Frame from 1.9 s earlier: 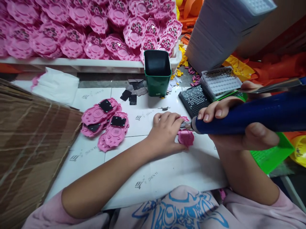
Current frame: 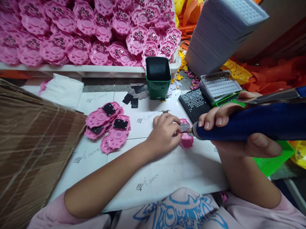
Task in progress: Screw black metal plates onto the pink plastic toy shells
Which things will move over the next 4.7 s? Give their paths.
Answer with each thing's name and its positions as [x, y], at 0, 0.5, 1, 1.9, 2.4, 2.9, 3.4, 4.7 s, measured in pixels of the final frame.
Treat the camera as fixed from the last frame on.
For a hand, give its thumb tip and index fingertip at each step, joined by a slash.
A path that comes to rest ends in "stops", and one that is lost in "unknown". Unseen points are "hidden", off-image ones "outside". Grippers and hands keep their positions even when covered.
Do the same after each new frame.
blue electric screwdriver: [253, 123] [250, 124] [253, 124] [246, 119] [245, 119] [224, 120] [240, 119] [213, 125]
left hand: [180, 133]/[179, 136] [182, 134]/[180, 136] [181, 133]/[180, 135] [187, 145]/[184, 121] stops
right hand: [256, 141]/[241, 121] [254, 142]/[239, 124] [259, 142]/[241, 125] [248, 131]/[233, 117] [239, 133]/[230, 116] [205, 132]/[196, 123] [224, 129]/[217, 116] [195, 137]/[190, 128]

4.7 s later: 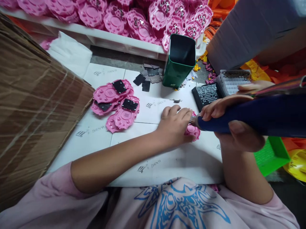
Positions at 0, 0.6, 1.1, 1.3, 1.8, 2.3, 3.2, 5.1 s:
blue electric screwdriver: [253, 116] [295, 113] [293, 110] [291, 110] [285, 111] [294, 122] outside outside
pink toy shell with metal plate: [192, 127] [192, 128] [192, 128] [192, 128] [192, 128] [192, 128] [177, 120] [122, 104]
left hand: [194, 137]/[193, 114] [194, 140]/[194, 115] [194, 139]/[195, 115] [193, 138]/[194, 115] [192, 137]/[194, 114] [190, 138]/[194, 115] [176, 130]/[180, 103] unknown
right hand: [226, 127]/[217, 118] [288, 112]/outside [272, 112]/[287, 84] [272, 112]/[291, 86] [267, 110]/[286, 83] unknown

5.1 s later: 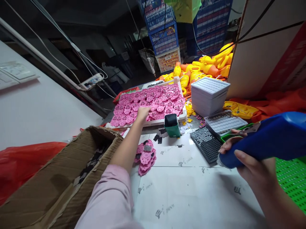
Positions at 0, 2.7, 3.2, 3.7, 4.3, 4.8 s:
blue electric screwdriver: [265, 140] [253, 148] [259, 146] [259, 147] [250, 149] [254, 147]
right hand: [232, 149]/[234, 133] [236, 153]/[240, 134] [239, 153]/[243, 134] [238, 154]/[243, 135] [236, 154]/[236, 133] [234, 152]/[238, 132]

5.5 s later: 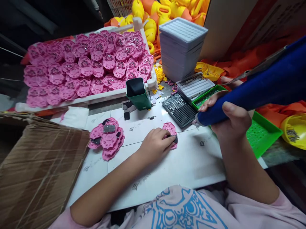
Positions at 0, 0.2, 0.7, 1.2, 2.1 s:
blue electric screwdriver: [253, 92] [251, 63] [206, 61] [203, 61] [201, 90]
pink toy shell: [171, 135] [168, 132] [164, 130] stops
right hand: [222, 105]/[222, 83] [213, 83]/[218, 63] [179, 85]/[185, 83] [180, 84]/[184, 70] [198, 84]/[202, 62]

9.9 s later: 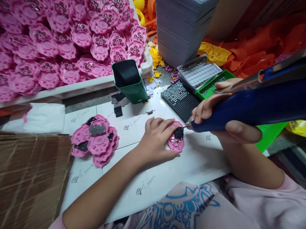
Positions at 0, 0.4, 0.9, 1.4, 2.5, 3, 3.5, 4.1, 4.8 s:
blue electric screwdriver: [249, 109] [244, 106] [232, 107] [222, 119] [238, 101] [241, 38] [229, 40] [230, 44] hidden
black metal plate: [179, 133] [179, 133] [176, 136] [176, 142] [176, 141] [177, 140] stops
left hand: [178, 155]/[180, 126] [178, 155]/[180, 125] [179, 155]/[177, 121] [179, 154]/[178, 123] [179, 155]/[175, 134] [178, 153]/[175, 137] [179, 152]/[176, 136] [179, 149]/[173, 133] [180, 148]/[175, 132]
right hand: [224, 126]/[220, 107] [220, 126]/[211, 107] [212, 127]/[208, 107] [203, 144]/[190, 132] [273, 105]/[277, 53] [209, 47]/[212, 31] [193, 57]/[197, 63] [205, 53]/[207, 39] unknown

